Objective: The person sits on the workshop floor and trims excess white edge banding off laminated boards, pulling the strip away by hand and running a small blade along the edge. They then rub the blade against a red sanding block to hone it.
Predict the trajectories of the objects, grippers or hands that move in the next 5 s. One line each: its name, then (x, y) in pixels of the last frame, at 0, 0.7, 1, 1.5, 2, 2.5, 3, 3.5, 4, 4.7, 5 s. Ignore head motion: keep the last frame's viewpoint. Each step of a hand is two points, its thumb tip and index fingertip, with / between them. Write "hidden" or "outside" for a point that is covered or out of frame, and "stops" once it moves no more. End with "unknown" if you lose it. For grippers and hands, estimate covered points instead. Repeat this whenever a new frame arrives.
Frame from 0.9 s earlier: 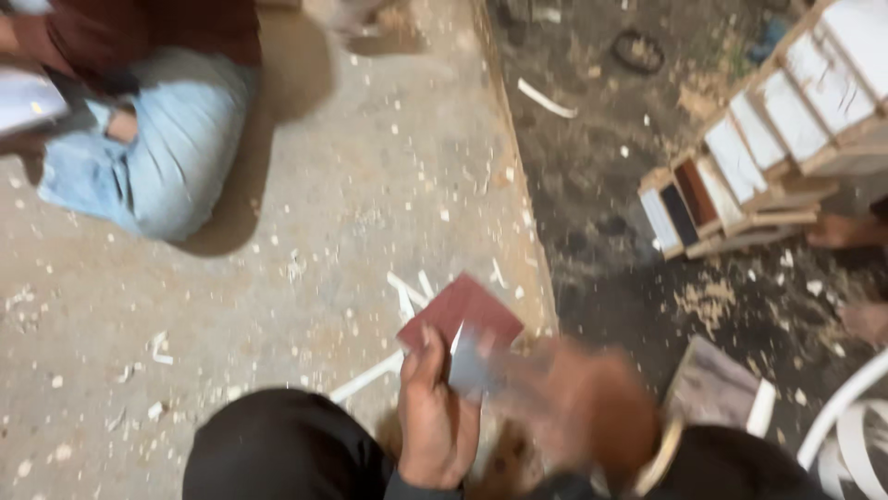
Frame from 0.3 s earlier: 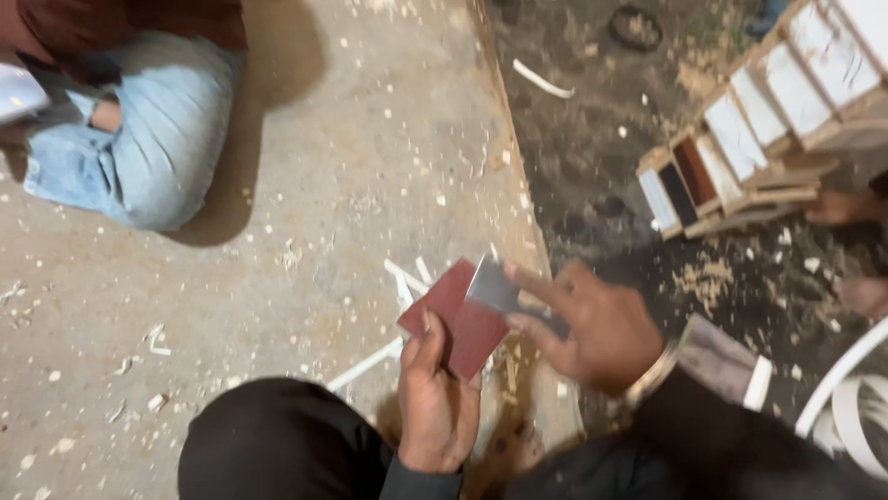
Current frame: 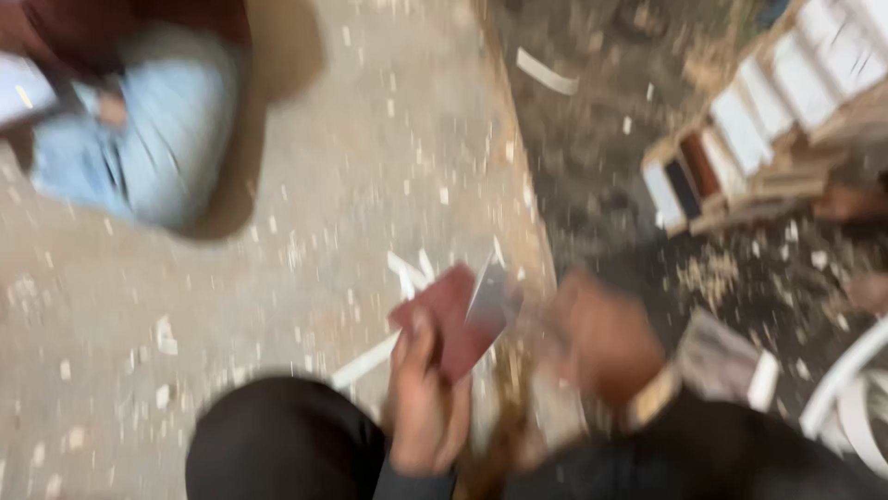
red sandpaper block: (447, 318) (432, 312) (442, 311) (459, 315) (449, 311) (451, 313) (464, 312) (462, 315) (448, 317) (448, 317) (455, 315)
flat dark metal blade: (511, 308) (556, 338) (539, 353) (561, 379) (544, 340) (519, 315) (505, 323) (504, 326) (577, 270) (597, 335) (540, 345)
left hand: (413, 305)/(445, 281) (403, 313)/(429, 290) (414, 315)/(441, 290) (423, 316)/(450, 289) (412, 321)/(451, 295) (413, 322)/(454, 289) (416, 322)/(459, 284) (415, 323)/(458, 294) (393, 323)/(439, 283) (398, 331)/(439, 293) (408, 326)/(451, 292)
right hand: (530, 310)/(522, 250) (554, 328)/(517, 326) (523, 350)/(508, 317) (530, 437)/(552, 325) (530, 373)/(536, 294) (507, 340)/(502, 291) (498, 351)/(491, 283) (525, 362)/(513, 325) (554, 289)/(550, 239) (602, 307)/(552, 296) (535, 345)/(533, 297)

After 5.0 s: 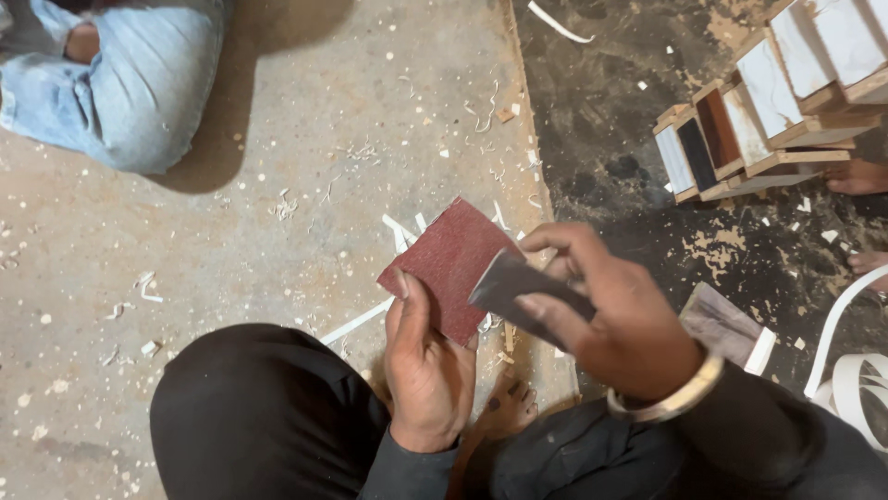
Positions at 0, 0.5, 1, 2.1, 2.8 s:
flat dark metal blade: (541, 304) (515, 294) (497, 313) (514, 267) (497, 286)
right hand: (536, 303)/(536, 253) (500, 333)/(493, 253) (493, 343)/(476, 271) (492, 293)/(490, 226) (513, 324)/(488, 260)

